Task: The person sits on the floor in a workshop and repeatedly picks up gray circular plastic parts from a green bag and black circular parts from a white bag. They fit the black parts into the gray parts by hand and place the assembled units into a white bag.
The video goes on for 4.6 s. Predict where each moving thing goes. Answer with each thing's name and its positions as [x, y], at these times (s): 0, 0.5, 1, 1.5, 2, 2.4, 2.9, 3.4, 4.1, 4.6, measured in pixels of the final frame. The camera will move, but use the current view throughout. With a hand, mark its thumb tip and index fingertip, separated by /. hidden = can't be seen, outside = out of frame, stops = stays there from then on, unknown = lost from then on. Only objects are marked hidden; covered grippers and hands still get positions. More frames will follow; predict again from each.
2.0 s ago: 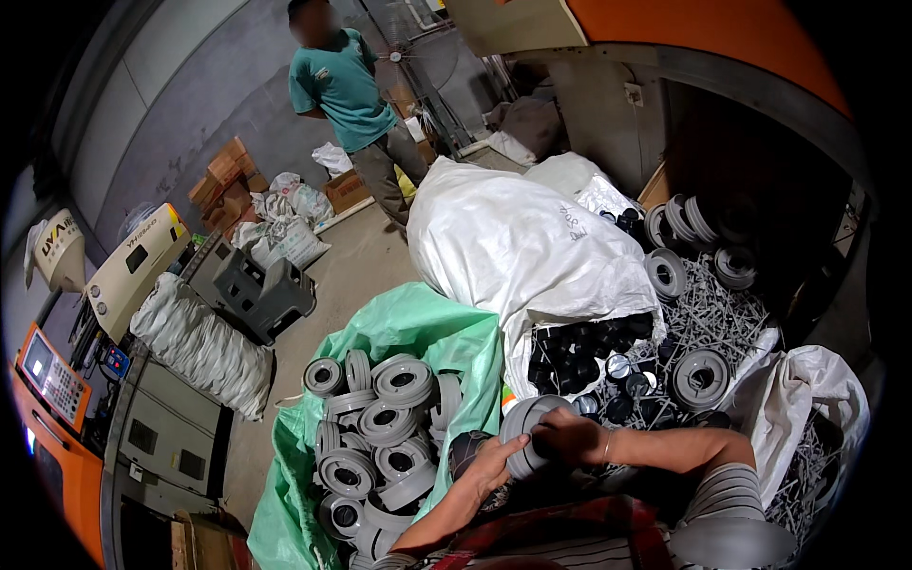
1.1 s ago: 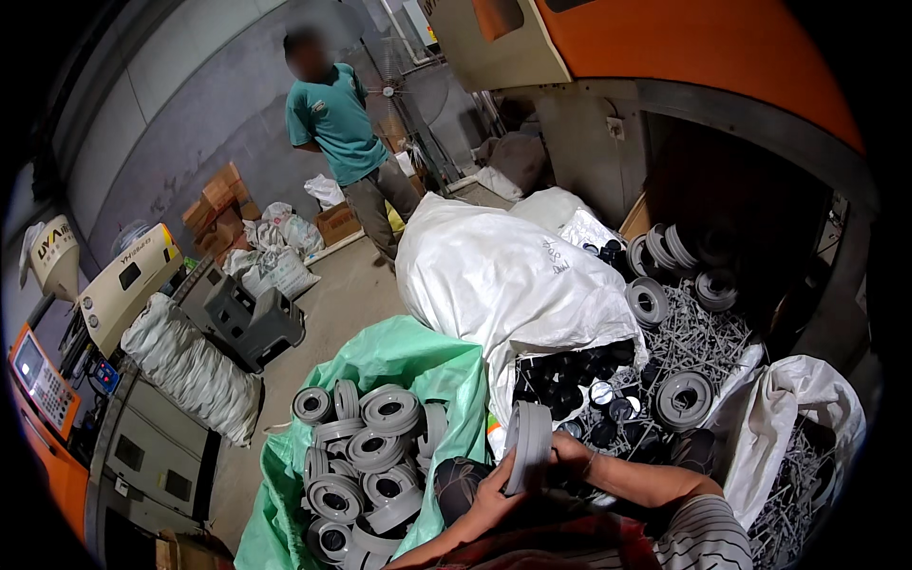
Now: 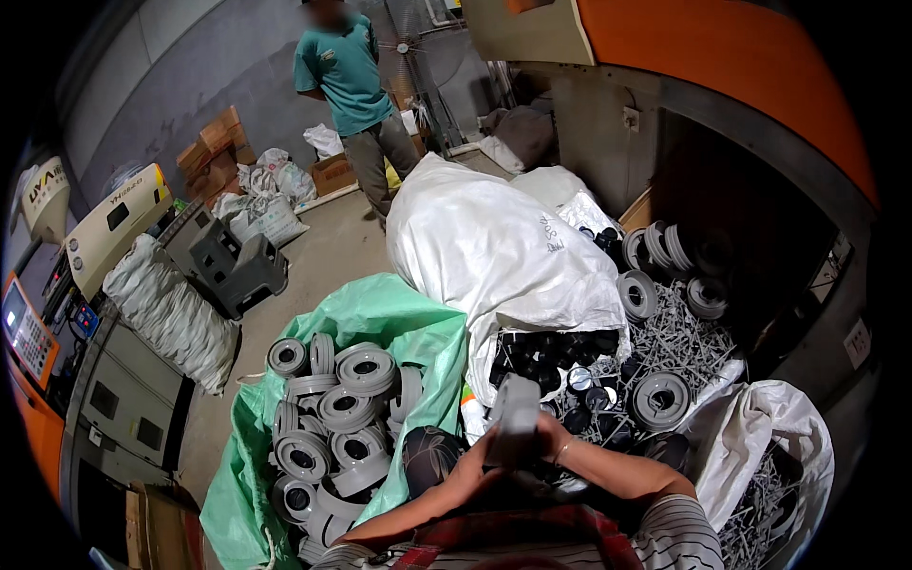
gray plastic wheel: [514, 420] [314, 421] [325, 410] stops
gray plastic wheel: [637, 295] [637, 295] [637, 295] [642, 281] [629, 262] [629, 262] [629, 262] [629, 262] hidden hidden
gray plastic wheel: [678, 247] [678, 247] [678, 247] [678, 247] [669, 243] [654, 247] [670, 275] [670, 275] hidden hidden
gray plastic wheel: [658, 244] [658, 244] [658, 244] [658, 244] [658, 244] [658, 244] [656, 245] [651, 248] [648, 351] hidden
left hand: [504, 472]/[497, 428] [384, 439]/[353, 417] [465, 434]/[453, 413] [509, 399]/[504, 381] [529, 399]/[525, 384] [528, 403]/[529, 385] [539, 408]/[534, 396] [536, 413]/[532, 400] [543, 409]/[542, 396] [544, 414]/[544, 401]
right hand: [514, 417]/[503, 415] [585, 426]/[604, 391] [615, 379]/[629, 360] [639, 304]/[647, 291] [666, 265]/[667, 259] [649, 272]/[649, 265] [629, 259]/[628, 244] [627, 264]/[623, 255] [666, 288]/[662, 276] [699, 299]/[701, 285]

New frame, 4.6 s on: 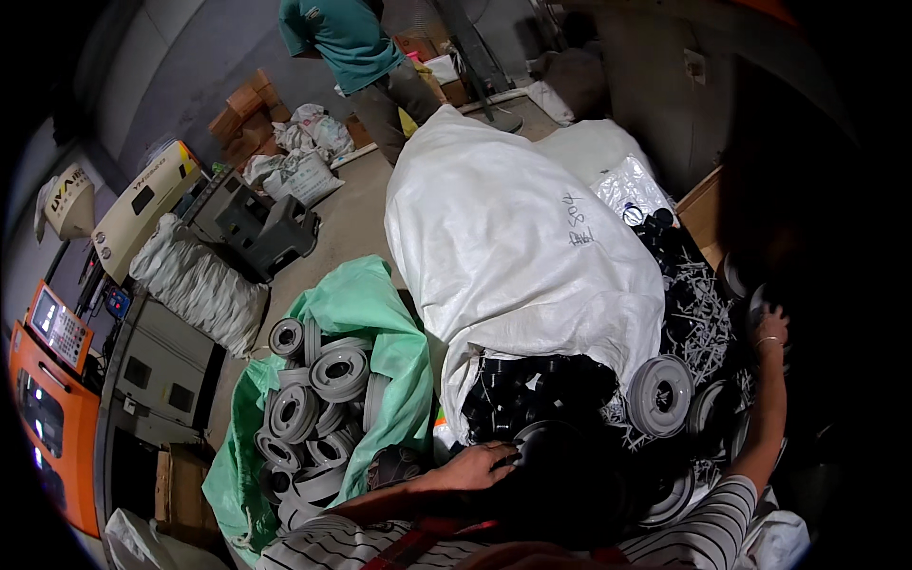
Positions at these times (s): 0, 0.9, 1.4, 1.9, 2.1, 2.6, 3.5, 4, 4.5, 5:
gray plastic wheel: hidden [538, 480] [534, 469] [531, 459] [501, 469] [443, 456] [405, 436] [414, 439] [407, 446] [412, 500]
gray plastic wheel: hidden hidden hidden [773, 281] [720, 334] [545, 490] stops
black plastic cap: hidden hidden hidden hidden hidden hidden hidden hidden [501, 430] [429, 503]
left hand: [512, 468]/[519, 450] [498, 459]/[502, 430] [511, 468]/[514, 437] [499, 457]/[508, 436] [490, 450]/[481, 439] [440, 456]/[450, 445] [420, 447]/[421, 432] [423, 445]/[427, 435] [426, 455]/[433, 441] [407, 512]/[429, 493]
right hand: [762, 333]/[769, 314] [759, 322]/[778, 311] [766, 299]/[778, 290] [750, 314]/[771, 282] [696, 379]/[718, 347] [578, 445]/[604, 429] [517, 462]/[522, 452] [523, 451]/[537, 441] [519, 420]/[527, 415] [433, 515]/[443, 477]

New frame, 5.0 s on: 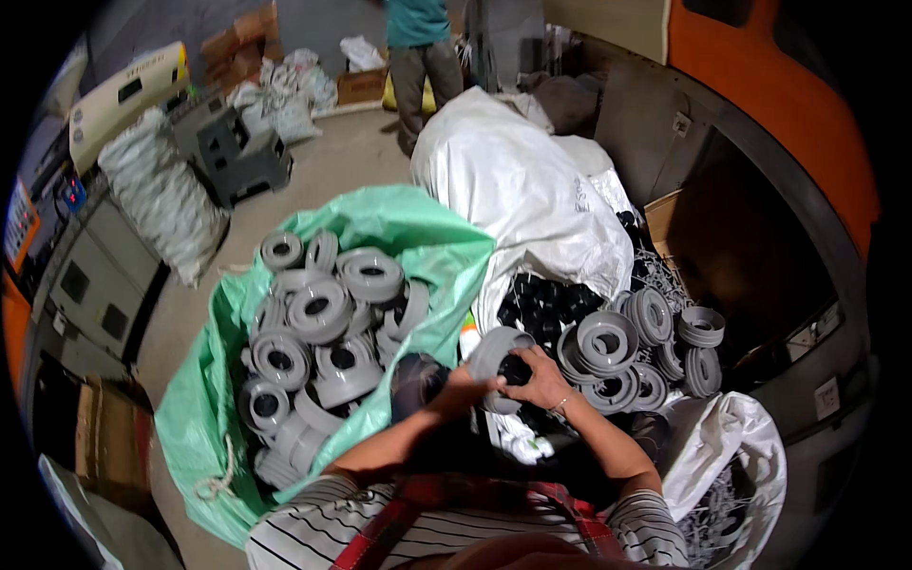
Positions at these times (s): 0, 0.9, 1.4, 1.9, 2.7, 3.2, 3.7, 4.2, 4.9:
gray plastic wheel: [502, 368] [509, 365] [501, 385] [495, 396] [505, 372] [358, 347] stops
gray plastic wheel: [606, 342] [606, 342] [606, 342] [606, 342] [606, 342] [606, 342] [606, 342] [610, 344] [479, 364]
black plastic cap: [514, 370] [504, 362] [514, 390] [500, 401] [499, 373] [361, 343] stops
left hand: [501, 379]/[507, 366] [482, 420]/[499, 380] [493, 410]/[497, 389] [473, 402]/[486, 396] [470, 425]/[490, 395] [287, 372]/[184, 303] [408, 412]/[516, 431] [516, 350]/[632, 321] [476, 371]/[478, 368]
right hand: [507, 390]/[514, 353] [531, 345]/[509, 340] [505, 415]/[505, 375] [514, 418]/[487, 404] [510, 355]/[481, 366] [518, 347]/[501, 375] [533, 361]/[524, 382] [586, 368]/[597, 344] [521, 343]/[525, 330]

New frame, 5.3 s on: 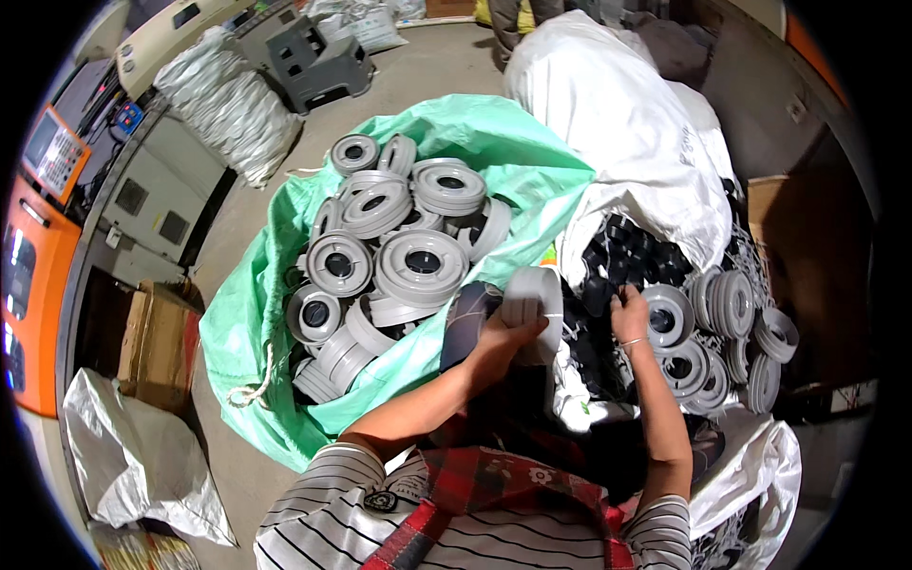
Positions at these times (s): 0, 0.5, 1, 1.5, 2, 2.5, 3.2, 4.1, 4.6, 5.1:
gray plastic wheel: [533, 312] [556, 328] [556, 362] [553, 340] [547, 325] [507, 245] [412, 218] [416, 282] hidden hidden
gray plastic wheel: hidden hidden hidden hidden hidden hidden hidden hidden [366, 279] [277, 298]
black plastic cap: [623, 294] [561, 328] [555, 363] [569, 337] hidden hidden [419, 215] [418, 273] hidden hidden
green woven sack: [388, 268] [388, 268] [388, 268] [388, 268] [388, 268] [388, 268] [339, 293] [341, 284] [363, 268] [394, 246]
left hand: [544, 321]/[541, 309] [528, 335]/[528, 322] [534, 356]/[537, 346] [538, 363]/[538, 336] [509, 384]/[532, 341] [352, 228]/[327, 197] [116, 357]/[119, 360] [206, 240]/[174, 232] [377, 316]/[378, 286] [279, 304]/[276, 308]
right hand: [612, 299]/[616, 297] [551, 349]/[567, 304] [556, 377]/[564, 346] [559, 353]/[563, 326] [557, 336]/[547, 313] [514, 224]/[505, 226] [408, 214]/[423, 209] [449, 360]/[448, 356] [456, 400]/[455, 397] [593, 303]/[611, 281]

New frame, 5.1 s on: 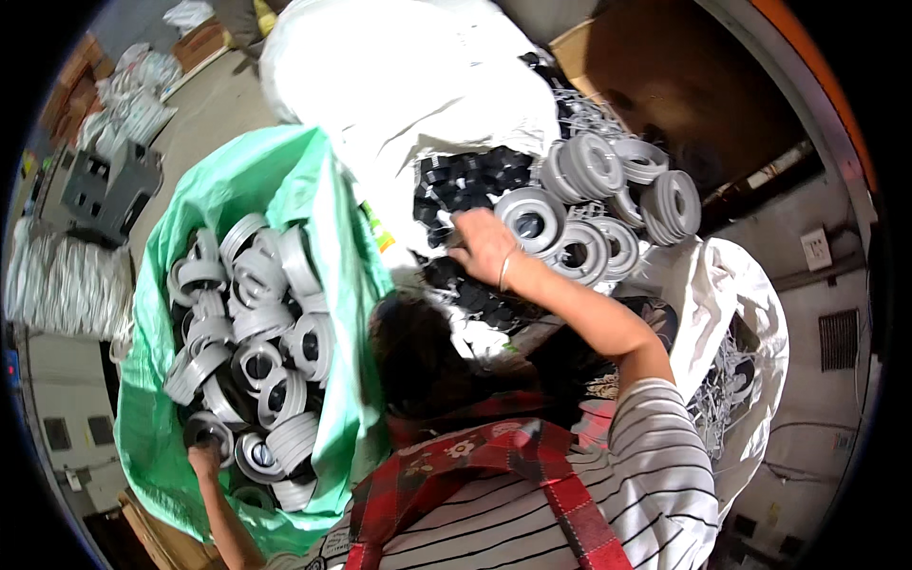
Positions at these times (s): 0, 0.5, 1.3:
gray plastic wheel: [529, 221] [464, 242] [335, 235]
left hand: [213, 441]/[214, 446] [448, 261]/[458, 255] [365, 233]/[346, 236]
right hand: [450, 258]/[454, 226] [503, 297]/[487, 272] [501, 199]/[491, 180]

